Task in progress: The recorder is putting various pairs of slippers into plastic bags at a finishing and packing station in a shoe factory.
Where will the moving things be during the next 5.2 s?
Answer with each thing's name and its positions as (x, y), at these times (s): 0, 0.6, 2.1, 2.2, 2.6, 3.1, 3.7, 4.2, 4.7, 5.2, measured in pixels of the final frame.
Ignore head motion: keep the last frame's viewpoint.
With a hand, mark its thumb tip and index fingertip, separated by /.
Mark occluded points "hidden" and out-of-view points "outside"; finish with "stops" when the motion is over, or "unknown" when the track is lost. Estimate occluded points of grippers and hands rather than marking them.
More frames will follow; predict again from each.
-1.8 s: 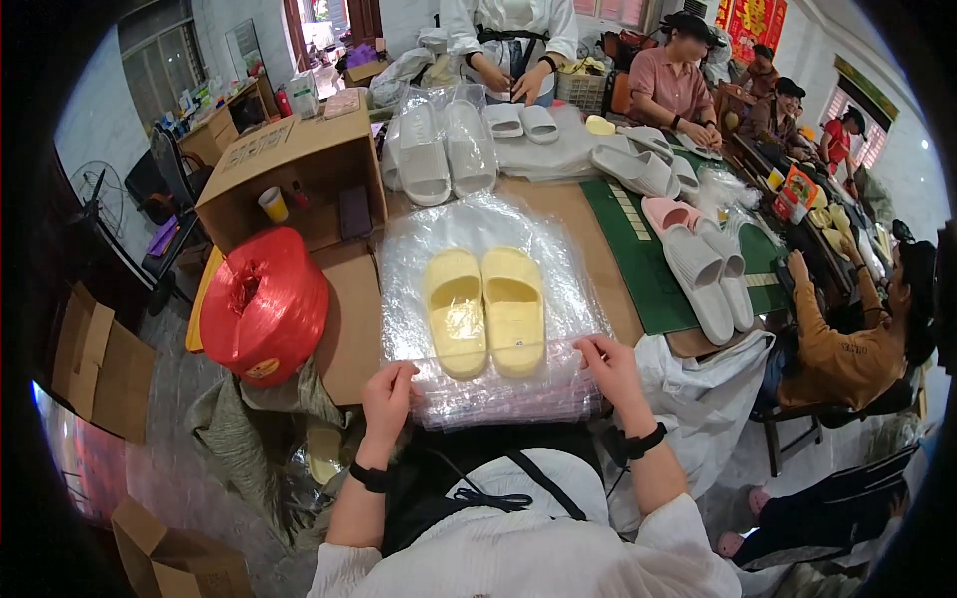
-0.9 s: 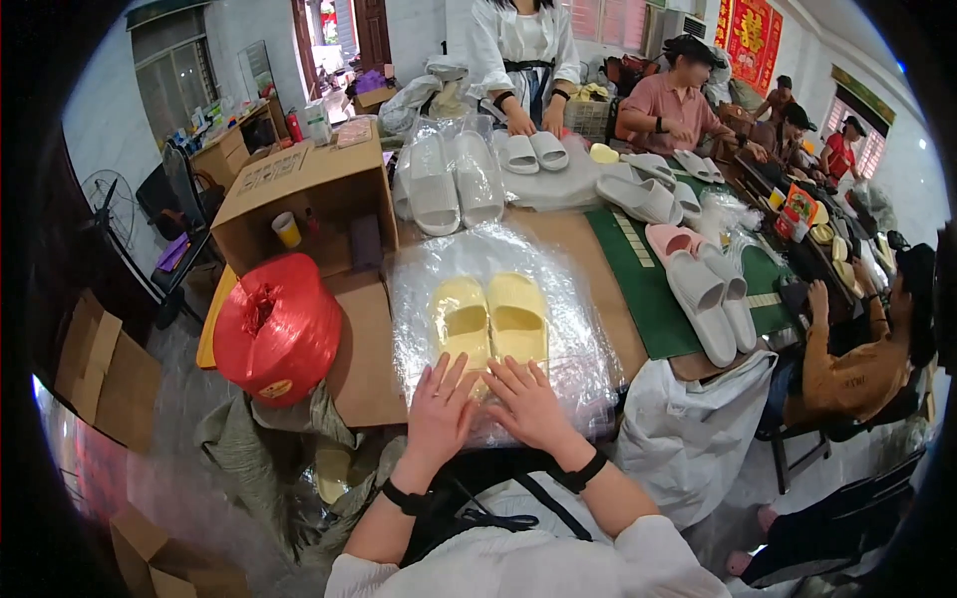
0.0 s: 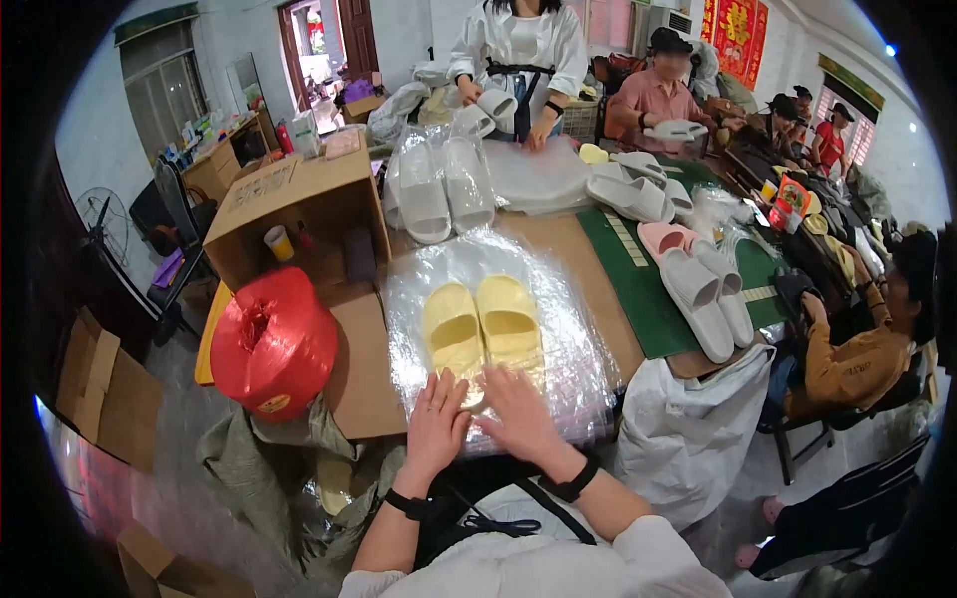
yellow slippers in a clear plastic bag: (483, 333) (481, 341) (500, 322) (476, 338) (286, 515) (299, 465) hidden hidden hidden hidden
pair of black slippers: hidden hidden (719, 301) (719, 301) (719, 301) (719, 301) (719, 301) (721, 293) (719, 283) (493, 357)
left hand: (467, 415)/(463, 383) (446, 398)/(416, 374) (475, 388)/(482, 368) (463, 418)/(464, 390) (270, 567)/(267, 536) (291, 460)/(294, 456) (310, 450)/(310, 437) (380, 489)/(358, 479) (472, 415)/(473, 381) (483, 409)/(482, 382)
right hand: (476, 426)/(478, 383) (525, 371)/(557, 338) (533, 377)/(550, 344) (509, 403)/(522, 369) (472, 463)/(466, 428) (502, 444)/(500, 436) (579, 403)/(580, 396) (723, 315)/(748, 310) (730, 293)/(737, 288) (502, 350)/(518, 341)

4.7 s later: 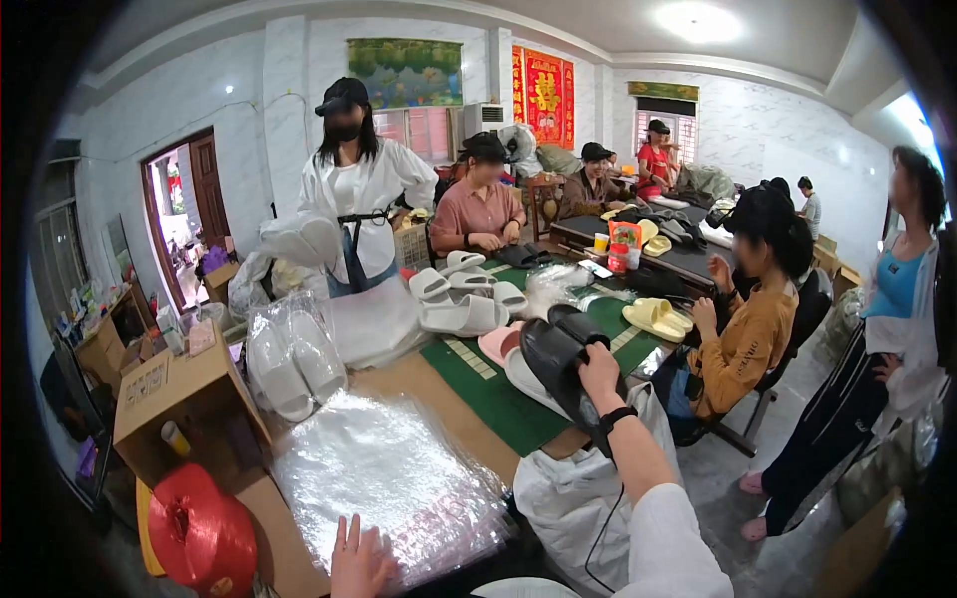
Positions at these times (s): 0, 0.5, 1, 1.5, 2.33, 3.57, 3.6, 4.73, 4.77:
pair of black slippers: (565, 359) (380, 506) (458, 466) (549, 468) (520, 495) (439, 524) (434, 523) (358, 469) (360, 466)
clear plastic bag: hidden (341, 499) (341, 499) (341, 499) (342, 504) (315, 514) (315, 512) (345, 502) (347, 500)
left hand: (388, 558)/(373, 530) (396, 550)/(385, 528) (400, 553)/(382, 529) (402, 558)/(386, 535) (394, 546)/(389, 540) (427, 542)/(430, 535) (428, 543)/(431, 536) (382, 564)/(383, 563) (375, 567)/(376, 566)
right hand: (580, 361)/(585, 353) (386, 498)/(397, 486) (467, 453)/(477, 455) (564, 468)/(544, 470) (527, 493)/(518, 481) (452, 537)/(465, 528) (447, 536)/(461, 527) (358, 480)/(370, 472) (358, 478)/(370, 468)

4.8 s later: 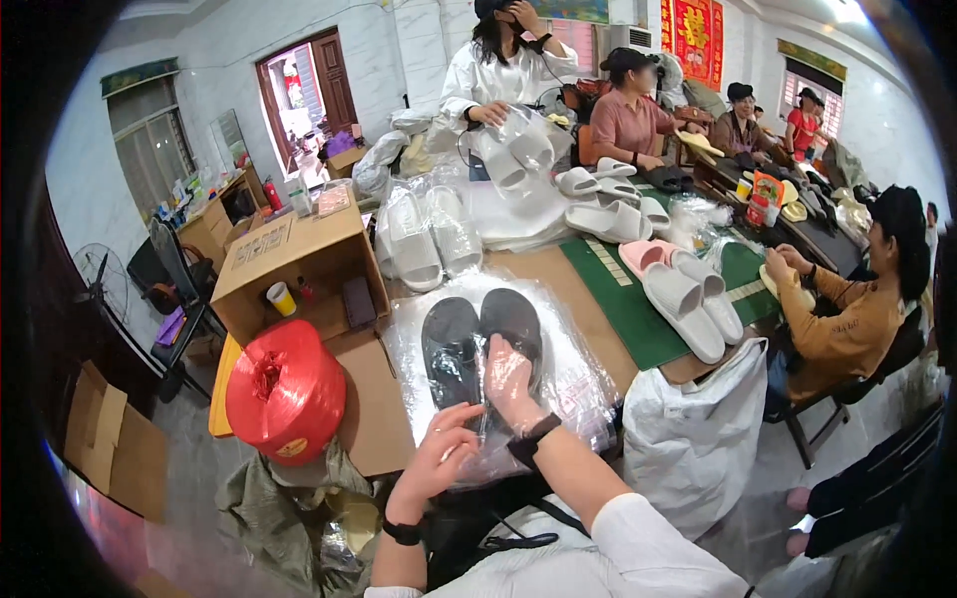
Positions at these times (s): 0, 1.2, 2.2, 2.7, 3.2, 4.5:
pair of black slippers: (480, 345) (487, 375) (495, 368) (495, 363) (491, 367) (498, 360)
left hand: (471, 450)/(473, 449) (430, 472)/(433, 462) (445, 426)/(440, 446) (500, 446)/(482, 410) (497, 448)/(483, 411) (475, 402)/(458, 387)
right hand: (476, 357)/(491, 349) (582, 438)/(569, 432) (517, 435)/(506, 409) (507, 441)/(497, 410) (530, 416)/(539, 375) (534, 416)/(541, 384)

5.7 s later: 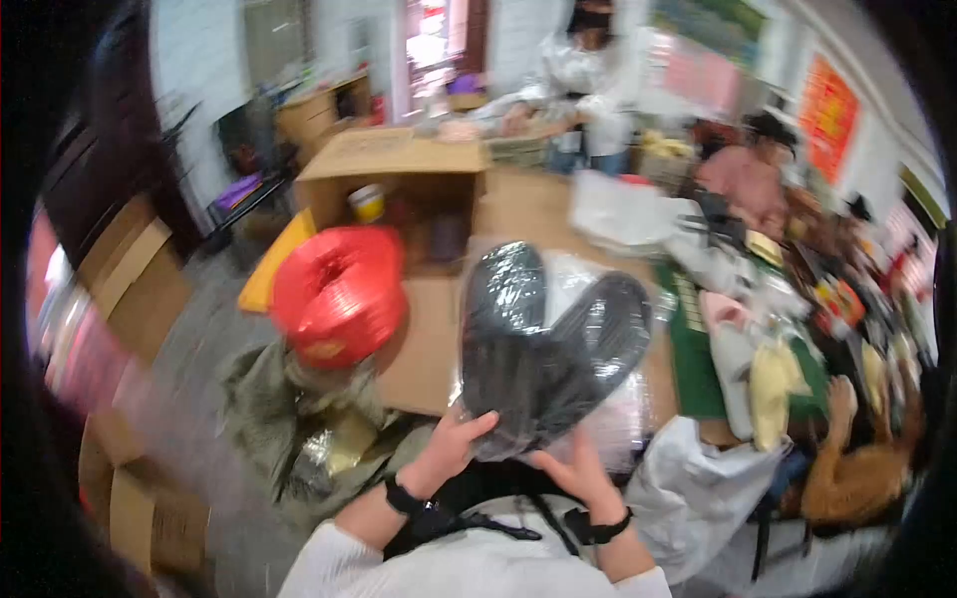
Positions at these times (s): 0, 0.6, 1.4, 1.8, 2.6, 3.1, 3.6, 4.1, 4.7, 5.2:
pair of black slippers: (541, 354) (304, 467) hidden hidden hidden hidden hidden hidden hidden hidden
clear plastic bag: (546, 351) (302, 470) hidden hidden hidden hidden hidden hidden hidden hidden
pair of yellow slippers: (775, 389) (775, 389) (775, 389) (770, 390) (641, 379) (562, 392) (687, 445) (594, 467) (551, 381) (552, 337)
left hand: (491, 418)/(494, 386) (258, 476)/(267, 474) (349, 452)/(345, 437) (318, 423)/(296, 414) (527, 429)/(539, 402) (520, 430)/(527, 407) (527, 426)/(532, 418) (547, 417)/(558, 406) (560, 448)/(583, 435) (539, 455)/(566, 444)
right hand: (535, 457)/(559, 419) (572, 436)/(576, 424) (670, 434)/(676, 429) (773, 408)/(794, 403) (659, 387)/(666, 381) (580, 390)/(588, 392) (692, 444)/(693, 427) (600, 478)/(616, 477) (558, 396)/(566, 397) (560, 338)/(568, 346)

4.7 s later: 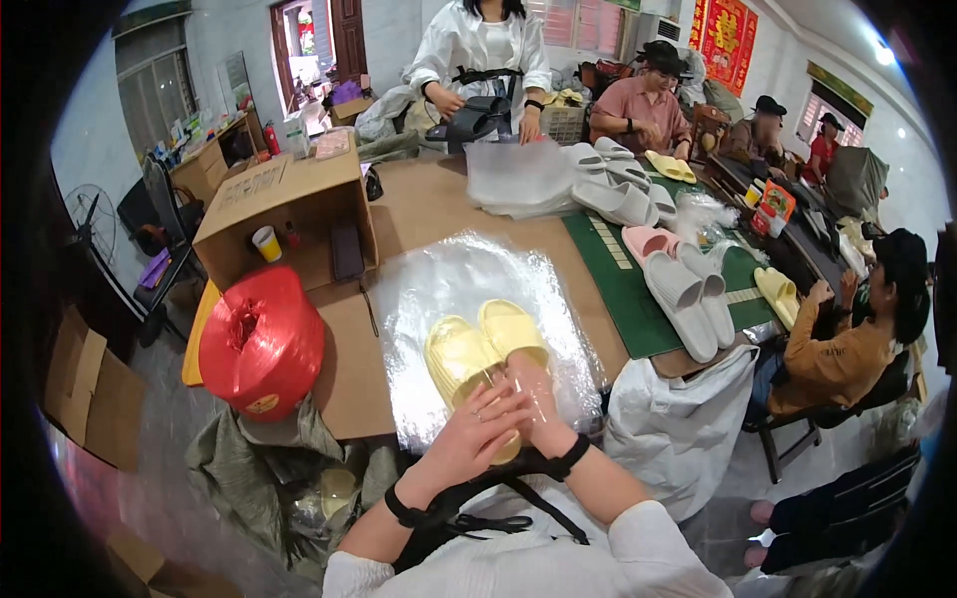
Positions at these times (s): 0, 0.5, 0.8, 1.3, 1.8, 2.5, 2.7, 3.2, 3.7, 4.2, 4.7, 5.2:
pair of yellow slippers: (486, 366) (473, 323) (486, 332) (480, 337) (480, 337) (483, 338) (482, 339) (478, 331) (476, 332) (479, 332) (484, 326) (497, 332)
clear plastic bag: (486, 347) (483, 342) (488, 345) (485, 351) (484, 353) (483, 329) (482, 330) (481, 327) (479, 326) (480, 324) (485, 321) (502, 327)
left hand: (511, 433)/(530, 413) (493, 445)/(516, 428) (454, 432)/(453, 387) (409, 446)/(404, 408) (417, 451)/(426, 445) (418, 372)/(421, 385) (417, 373)/(418, 387) (467, 389)/(463, 360) (463, 387)/(455, 358) (444, 375)/(404, 356) (456, 367)/(452, 346) (479, 414)/(463, 376)
right hand: (499, 378)/(508, 377) (481, 322)/(492, 326) (483, 360)/(497, 327) (600, 418)/(594, 399) (587, 425)/(581, 420) (576, 359)/(579, 358) (525, 379)/(532, 344) (477, 399)/(476, 364) (532, 385)/(544, 352) (511, 382)/(522, 356) (523, 380)/(554, 339) (510, 400)/(525, 372)

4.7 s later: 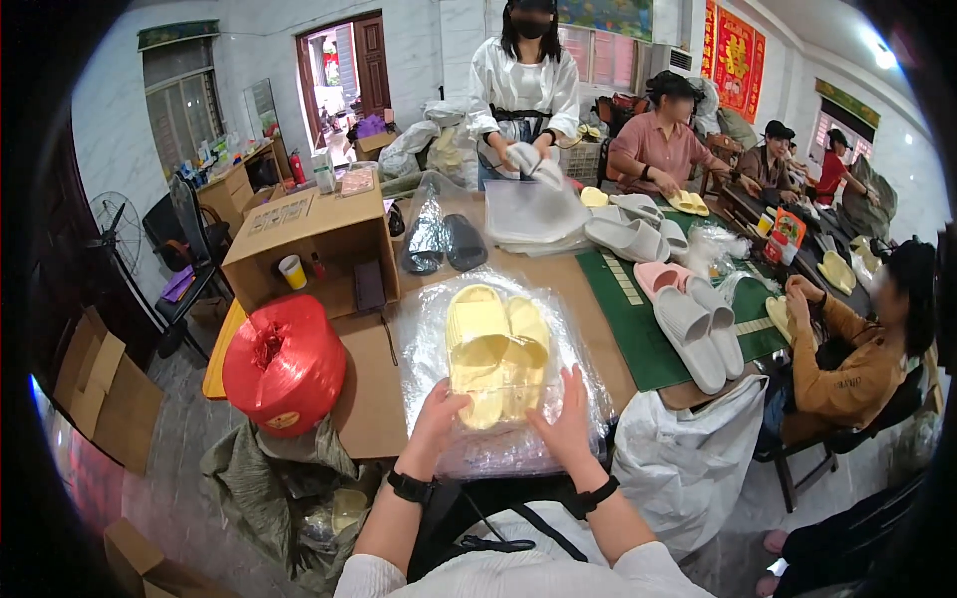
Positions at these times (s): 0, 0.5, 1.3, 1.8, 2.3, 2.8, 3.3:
pair of yellow slippers: (496, 357) (507, 363) (315, 491) hidden hidden hidden hidden
clear plastic bag: (498, 353) (511, 359) (320, 491) hidden hidden hidden hidden
pair of light grey slippers: (698, 332) (698, 332) (698, 332) (698, 332) (706, 334) (693, 330) (652, 359)
left hand: (468, 395)/(466, 376) (488, 439)/(475, 404) (293, 503)/(303, 499) (331, 445)/(341, 448) (338, 479)/(338, 479) (434, 503)/(438, 478) (469, 445)/(468, 416)
right hand: (532, 410)/(563, 371) (519, 427)/(534, 401) (490, 484)/(489, 471) (520, 474)/(522, 471) (712, 363)/(721, 355) (699, 334)/(703, 331) (669, 376)/(670, 368)

